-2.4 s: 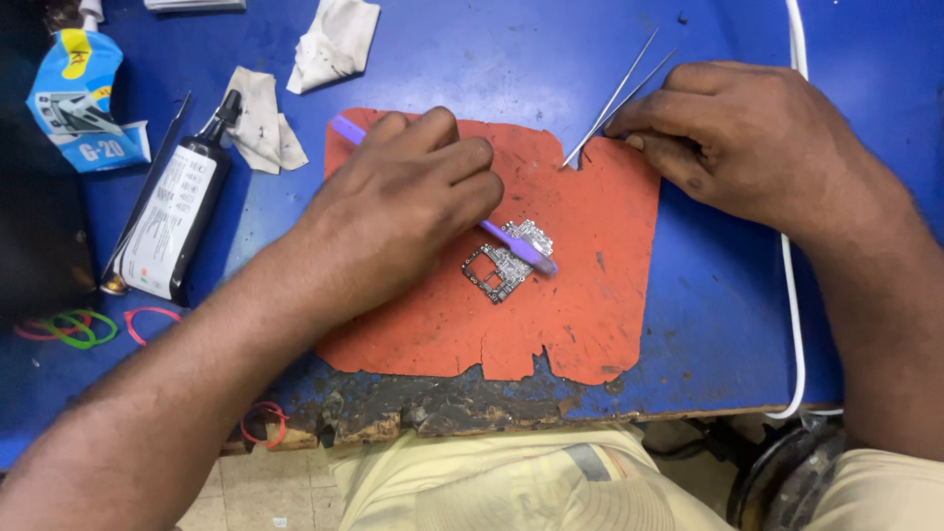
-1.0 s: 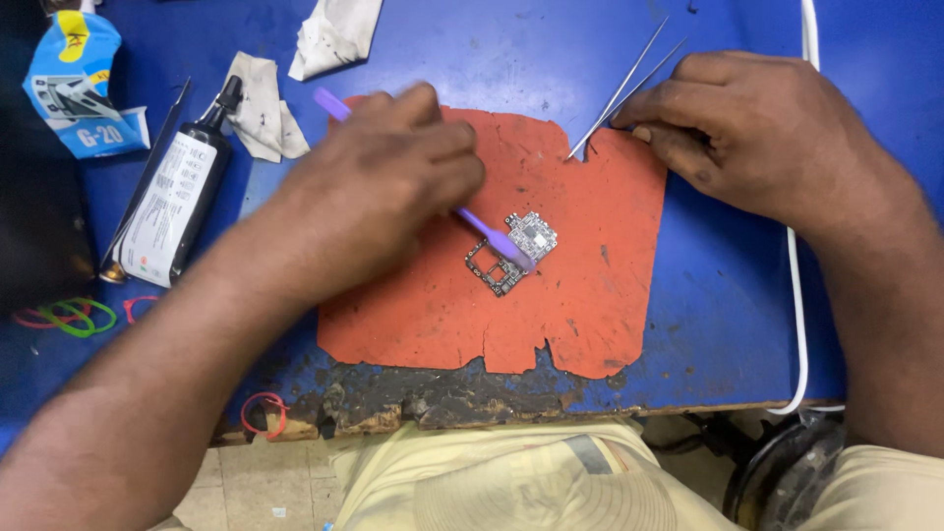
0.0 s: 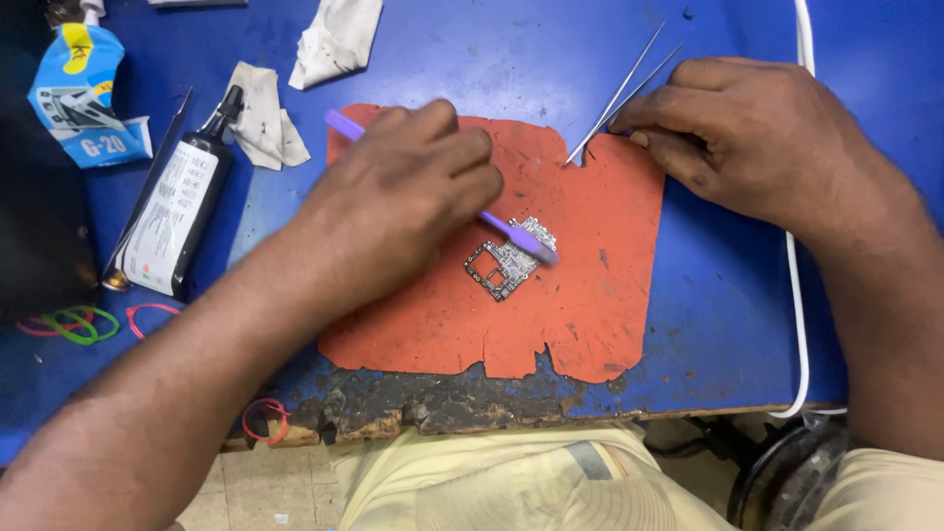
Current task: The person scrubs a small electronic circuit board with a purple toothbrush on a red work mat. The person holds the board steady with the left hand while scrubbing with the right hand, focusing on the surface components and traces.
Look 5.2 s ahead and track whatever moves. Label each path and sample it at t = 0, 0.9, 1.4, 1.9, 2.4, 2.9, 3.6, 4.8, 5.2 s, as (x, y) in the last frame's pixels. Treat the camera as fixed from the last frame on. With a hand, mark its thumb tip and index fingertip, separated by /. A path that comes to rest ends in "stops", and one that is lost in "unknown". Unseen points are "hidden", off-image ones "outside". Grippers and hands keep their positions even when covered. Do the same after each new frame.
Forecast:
purple toothbrush: (491, 220) (505, 231) (473, 207) (478, 228) (484, 235) (462, 217) (490, 242) (495, 230) (484, 220)
left hand: (466, 209)/(468, 202) (482, 227)/(480, 221) (445, 197)/(456, 191) (449, 215)/(460, 209) (459, 223)/(476, 219) (432, 202)/(451, 196) (469, 235)/(483, 224) (469, 225)/(475, 219) (462, 204)/(477, 198)

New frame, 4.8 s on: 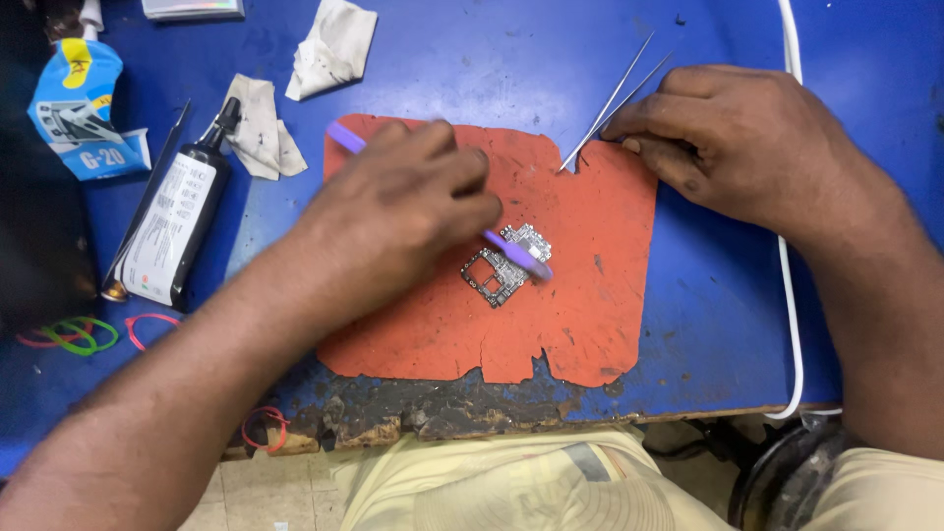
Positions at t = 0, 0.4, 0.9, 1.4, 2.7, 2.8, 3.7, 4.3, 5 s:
purple toothbrush: (491, 237) (479, 227) (494, 234) (478, 209) (502, 235) (481, 207) (482, 223) (486, 246) (462, 235)
left hand: (465, 232)/(471, 226) (458, 212)/(473, 206) (470, 233)/(480, 219) (445, 197)/(461, 188) (481, 238)/(483, 227) (452, 197)/(467, 186) (460, 215)/(468, 211) (459, 236)/(477, 225) (434, 218)/(446, 214)

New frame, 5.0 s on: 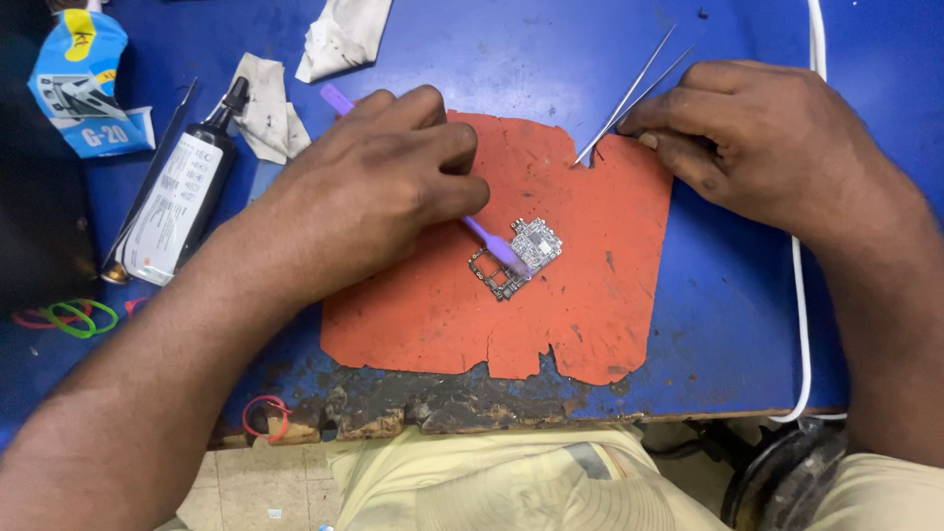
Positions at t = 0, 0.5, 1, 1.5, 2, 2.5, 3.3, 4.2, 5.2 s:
purple toothbrush: (474, 226) (491, 252) (481, 232) (477, 226) (504, 249) (484, 210) (452, 126) (448, 135) (594, 272)
left hand: (445, 208)/(457, 204) (474, 241)/(476, 236) (468, 210)/(474, 204) (457, 206)/(472, 201) (473, 235)/(485, 230) (457, 195)/(466, 192) (405, 118)/(422, 115) (470, 177)/(418, 135) (486, 280)/(477, 214)
right hand: (645, 146)/(632, 123) (641, 146)/(627, 120) (642, 148)/(629, 121) (649, 144)/(634, 119) (641, 146)/(629, 117) (646, 147)/(633, 119) (642, 133)/(647, 116) (535, 222)/(524, 154) (621, 322)/(603, 297)

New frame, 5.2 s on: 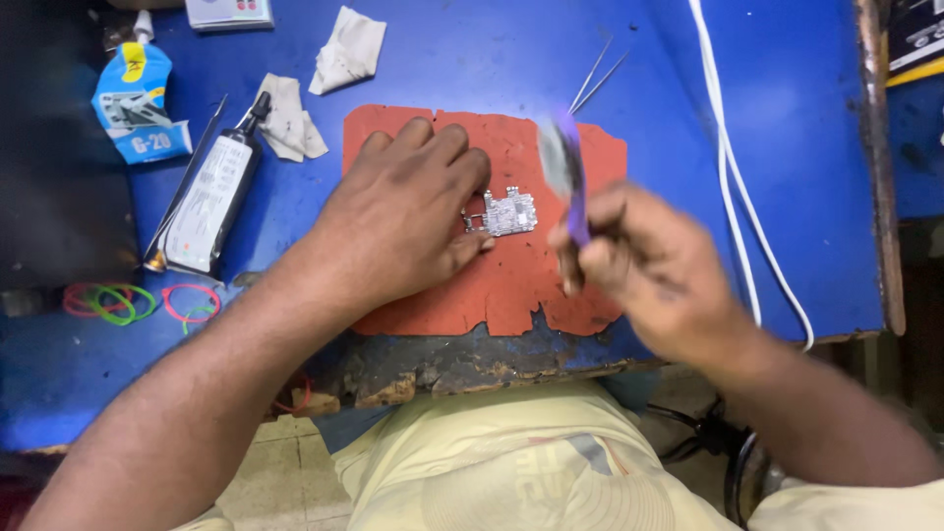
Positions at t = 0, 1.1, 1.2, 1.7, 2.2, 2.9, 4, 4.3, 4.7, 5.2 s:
purple toothbrush: (577, 218) (781, 51) (666, 36) (587, 142) (575, 178) (567, 186) (570, 182) (571, 180) (567, 178) (540, 200)
small circuit board: (501, 215) (506, 214) (507, 215) (502, 236) (502, 230) stops
left hand: (484, 245)/(473, 184) (485, 241)/(474, 186) (483, 243)/(476, 188) (479, 278)/(478, 212) (473, 277)/(473, 197) (472, 273)/(469, 191) (478, 270)/(473, 187) stops
right hand: (603, 254)/(587, 242) (793, 61)/(795, 47) (690, 53)/(678, 36) (616, 150)/(607, 126) (608, 185)/(597, 170) (602, 198)/(583, 179) (606, 190)/(591, 170) (604, 192)/(591, 174) (602, 190)/(592, 169) (584, 211)/(578, 194)

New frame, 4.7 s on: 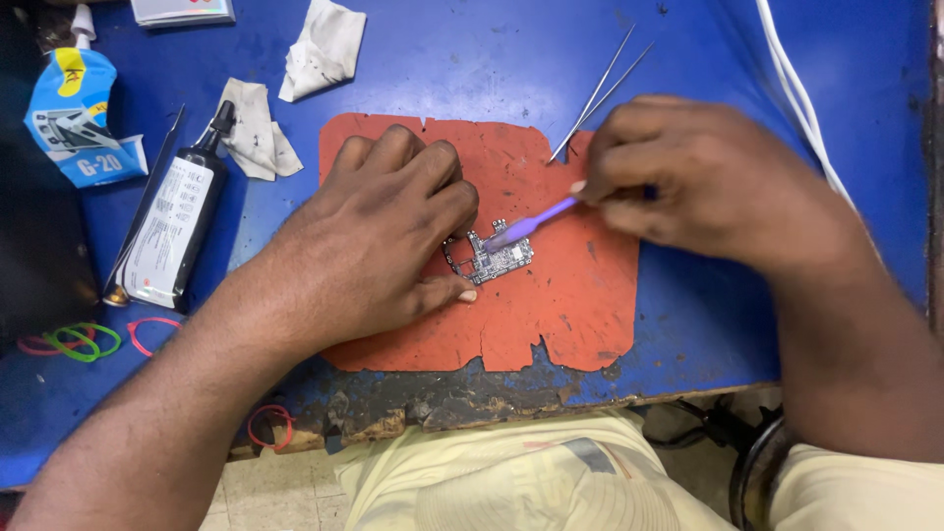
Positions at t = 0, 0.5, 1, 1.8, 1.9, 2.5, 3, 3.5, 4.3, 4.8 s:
purple toothbrush: (565, 205) (535, 228) (573, 206) (544, 216) (535, 224) (544, 219) (536, 231) (532, 234) (531, 233) (557, 225)
right hand: (605, 219)/(593, 196) (585, 241)/(577, 223) (606, 221)/(595, 200) (590, 231)/(581, 213) (584, 238)/(575, 220) (590, 232)/(581, 216) (582, 240)/(565, 223) (575, 244)/(564, 228) (558, 249)/(539, 215) (587, 235)/(589, 212)

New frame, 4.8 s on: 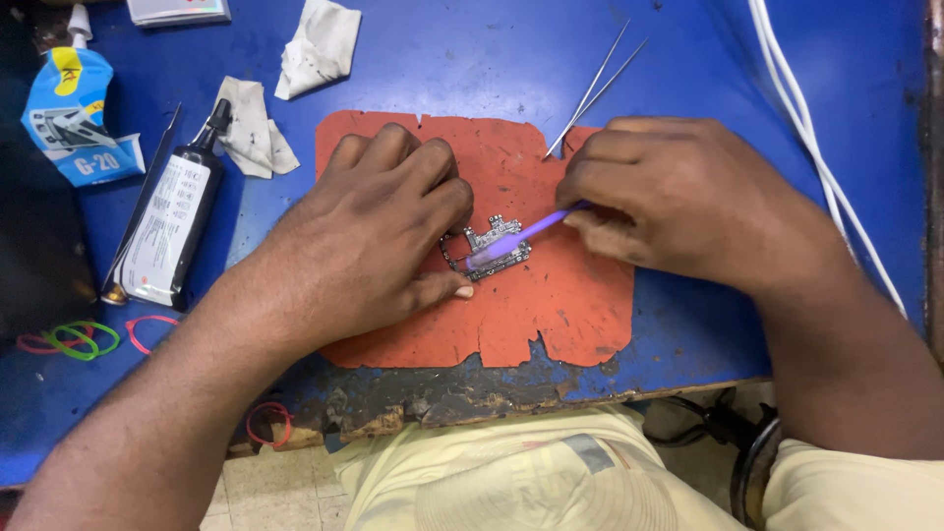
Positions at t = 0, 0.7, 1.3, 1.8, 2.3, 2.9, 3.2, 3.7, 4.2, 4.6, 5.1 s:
purple toothbrush: (552, 218) (539, 231) (516, 233) (549, 211) (518, 231) (544, 210) (545, 211) (516, 224) (545, 212) (550, 207) (512, 233)
right hand: (582, 228)/(584, 205) (577, 239)/(566, 220) (577, 238)/(538, 221) (592, 224)/(568, 211) (573, 234)/(549, 221) (588, 215)/(566, 204) (592, 225)/(562, 210) (567, 233)/(549, 217) (592, 228)/(563, 210) (596, 224)/(566, 209) (571, 245)/(543, 228)

